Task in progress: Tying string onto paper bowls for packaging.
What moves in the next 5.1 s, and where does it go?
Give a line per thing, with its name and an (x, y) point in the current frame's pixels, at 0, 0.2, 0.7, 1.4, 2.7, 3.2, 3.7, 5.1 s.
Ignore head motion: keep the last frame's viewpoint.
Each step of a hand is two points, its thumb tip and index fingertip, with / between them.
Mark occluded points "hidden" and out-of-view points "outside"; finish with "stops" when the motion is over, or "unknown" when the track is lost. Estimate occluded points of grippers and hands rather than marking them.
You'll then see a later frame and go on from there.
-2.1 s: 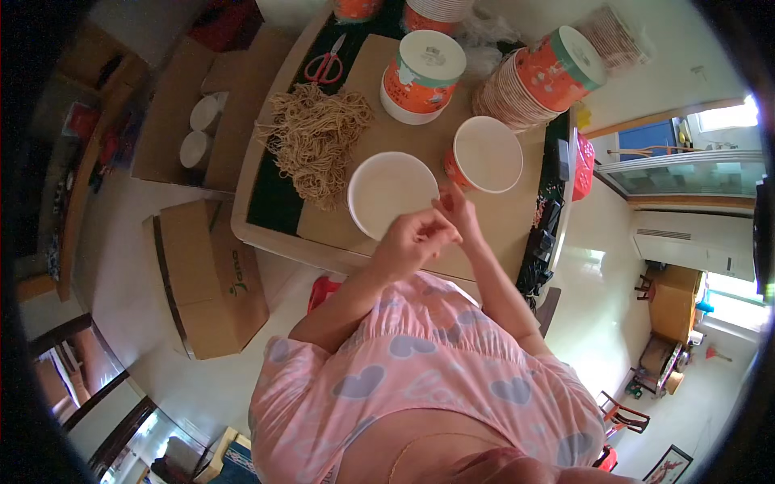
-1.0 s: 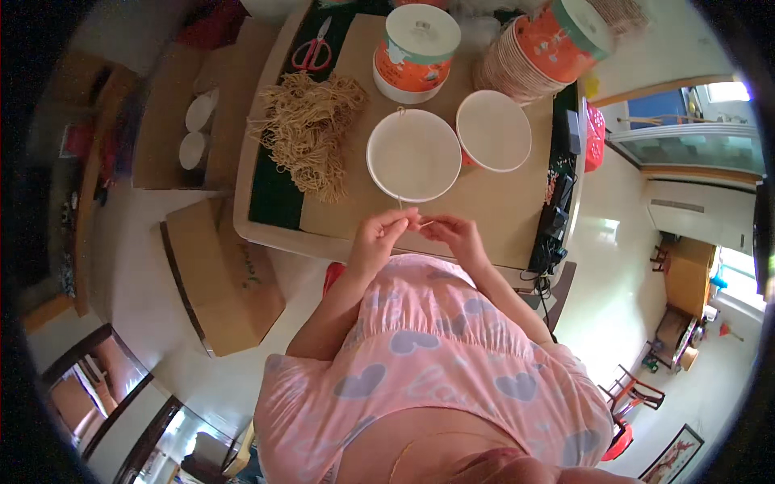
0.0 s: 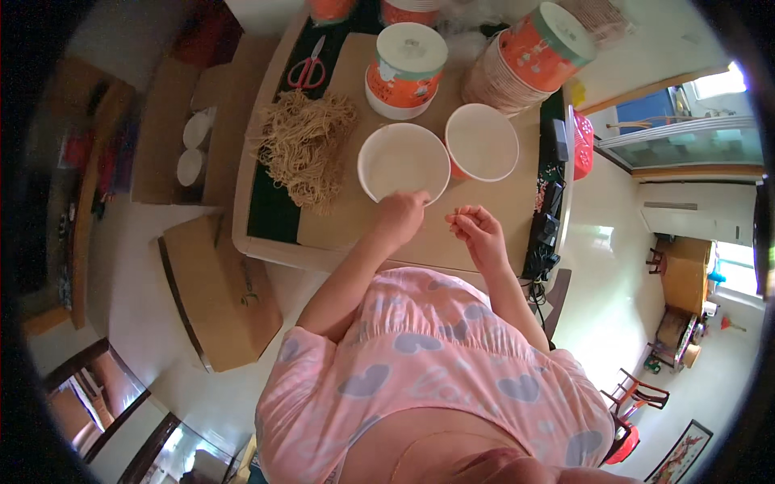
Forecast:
orange paper bowl: (403, 165) (398, 162) (395, 172) (397, 171) (395, 177) (399, 180) (397, 178) (394, 172)
piece of tan string: (436, 211) (430, 194) (425, 190) (434, 190) (433, 189) (433, 187) (433, 193) (431, 185)
left hand: (419, 208)/(422, 199) (415, 192)/(415, 187) (415, 194)/(415, 190) (432, 189)/(429, 187) (424, 194)/(424, 176) (423, 197)/(423, 169) (426, 200)/(430, 191) (426, 191)/(424, 182)
right hand: (461, 216)/(458, 208) (447, 201)/(446, 197) (436, 196)/(436, 190) (443, 196)/(442, 190) (442, 198)/(444, 196) (441, 188)/(441, 189) (436, 196)/(436, 197) (435, 189)/(440, 185)

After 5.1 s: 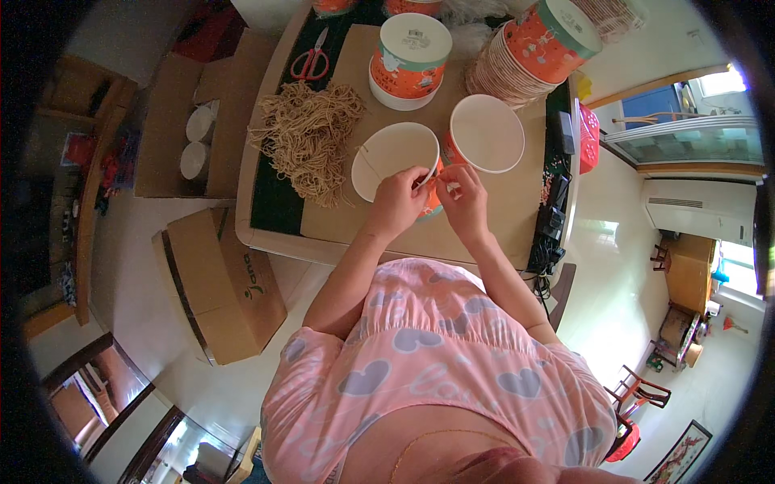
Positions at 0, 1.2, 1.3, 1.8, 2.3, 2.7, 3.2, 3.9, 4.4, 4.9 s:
orange paper bowl: (397, 165) (397, 176) (399, 185) (403, 191) (403, 191) (409, 192) stops
piece of tan string: (435, 178) (440, 199) (443, 201) (440, 204) (433, 191) (428, 201) (408, 201) (406, 205) (409, 197) (445, 204)
left hand: (430, 184)/(428, 175) (435, 192)/(433, 190) (433, 191)/(430, 189) (429, 189)/(429, 190) (426, 188)/(425, 188) (427, 241)/(427, 227) (390, 189)/(386, 185) (394, 182)/(392, 176) (435, 223)/(438, 194) (440, 216)/(435, 216)
right hand: (439, 182)/(444, 177) (445, 196)/(446, 194) (446, 196)/(447, 195) (453, 205)/(455, 195) (445, 199)/(447, 192) (442, 197)/(444, 195) (434, 223)/(436, 220) (428, 228)/(430, 224) (438, 216)/(439, 214) (468, 190)/(467, 188)

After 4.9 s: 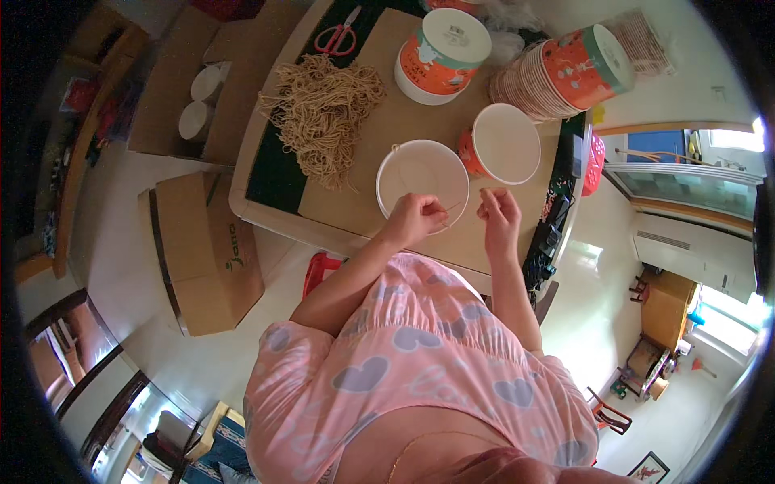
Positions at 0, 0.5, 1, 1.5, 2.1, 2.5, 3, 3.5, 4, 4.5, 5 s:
left hand: (445, 217)/(440, 216) (444, 215)/(440, 214) (440, 214)/(440, 208) (443, 198)/(440, 197) (435, 209)/(438, 211) (435, 211)/(436, 210) (440, 206)/(440, 197) (448, 207)/(443, 206) (447, 194)/(448, 203) (439, 196)/(440, 197) (438, 195)/(440, 193)
right hand: (479, 197)/(477, 194) (465, 208)/(464, 203) (466, 200)/(468, 201) (466, 202)/(466, 200) (456, 201)/(457, 201) (451, 203)/(453, 202) (450, 199)/(452, 199) (455, 207)/(457, 203) (455, 204)/(458, 201) (451, 205)/(450, 196) (449, 200)/(450, 198)

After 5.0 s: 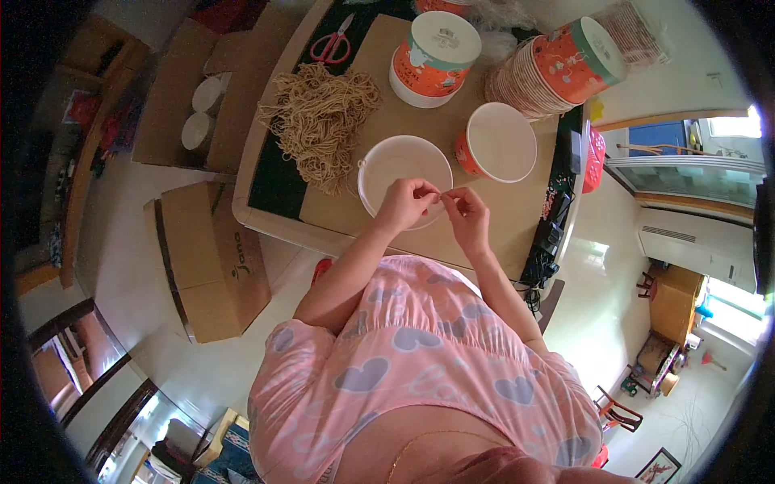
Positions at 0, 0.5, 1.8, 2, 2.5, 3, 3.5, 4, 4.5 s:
orange paper bowl: (404, 180) (404, 180) (404, 180) (404, 180) (404, 180) (405, 184) (419, 204) (424, 215) (422, 212)
piece of tan string: (441, 196) (426, 195) (420, 196) (420, 196) (417, 199) (430, 197) (447, 209) (454, 211) (455, 207)
left hand: (435, 195)/(437, 194) (417, 193)/(416, 193) (414, 196)/(412, 196) (414, 194)/(414, 196) (411, 187)/(406, 188) (427, 190)/(424, 190) (443, 209)/(437, 210) (439, 213)/(435, 218) (444, 212)/(441, 211)
right hand: (445, 200)/(447, 198) (435, 203)/(437, 193) (426, 201)/(429, 198) (426, 202)/(429, 199) (426, 203)/(428, 200) (435, 202)/(435, 197) (455, 213)/(457, 208) (469, 214)/(473, 210) (456, 207)/(454, 198)

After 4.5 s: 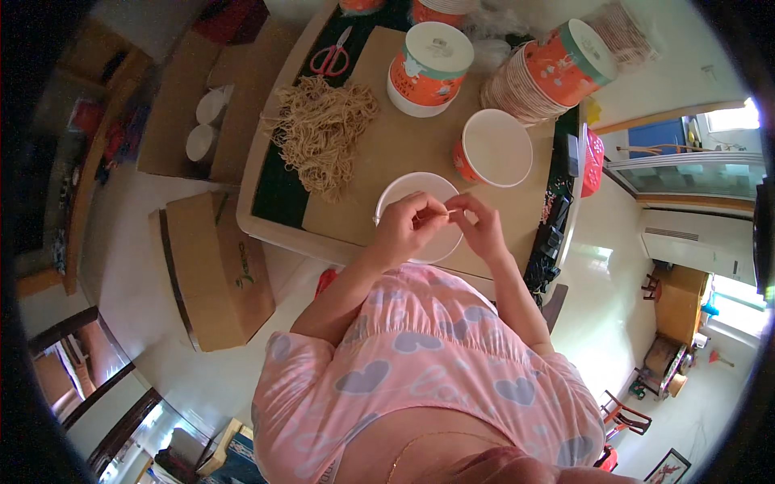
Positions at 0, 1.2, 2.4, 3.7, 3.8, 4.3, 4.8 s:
orange paper bowl: (419, 217) (441, 208) (569, 60) (574, 63) stops
orange paper bowl: (495, 149) (495, 149) (495, 149) (451, 182) (454, 181) (449, 185) (448, 184)
piece of tan string: hidden hidden hidden hidden hidden (359, 136) (413, 231)
left hand: (441, 216)/(438, 215) (381, 188)/(385, 177) (386, 202)/(388, 198) (346, 130)/(342, 135) (346, 118)/(343, 124) (369, 161)/(367, 164) (395, 260)/(391, 260)
right hand: (453, 212)/(452, 203) (502, 190)/(500, 162) (568, 72)/(581, 54) (456, 231)/(453, 225) (450, 231)/(447, 225) (442, 233)/(436, 225) (484, 189)/(467, 196)

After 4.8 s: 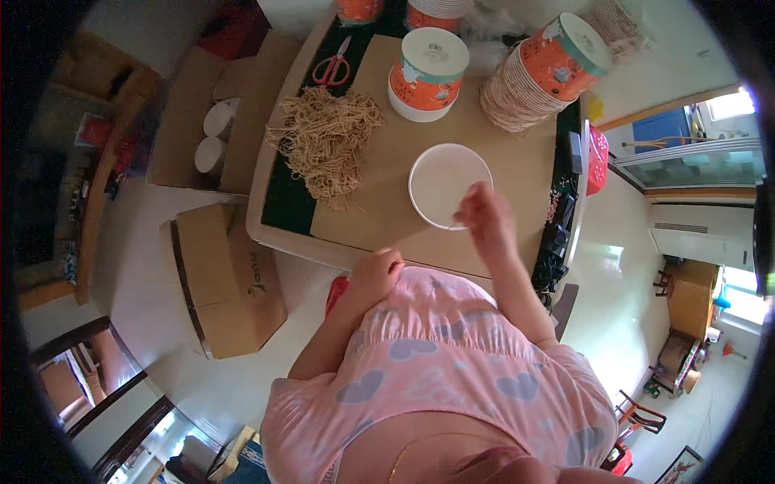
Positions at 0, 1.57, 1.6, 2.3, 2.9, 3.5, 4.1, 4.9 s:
orange paper bowl: (449, 185) (434, 198) (434, 198) (437, 164) (442, 163) (436, 178) (431, 165) (428, 158)
piece of tan string: (418, 234) (443, 244) (443, 244) (460, 238) (460, 239) (439, 244) stops
left hand: (402, 263)/(398, 263) (426, 194)/(433, 184) (426, 191)/(432, 183) (411, 185)/(420, 169) (412, 167)/(414, 154) (408, 157)/(412, 150) (443, 179)/(444, 174) (447, 180)/(447, 173)
right hand: (486, 189)/(469, 197) (457, 195)/(455, 193) (456, 196)/(454, 194) (475, 192)/(477, 187) (470, 204)/(472, 201) (454, 236)/(454, 233) (448, 210)/(450, 207) (451, 204)/(452, 200)

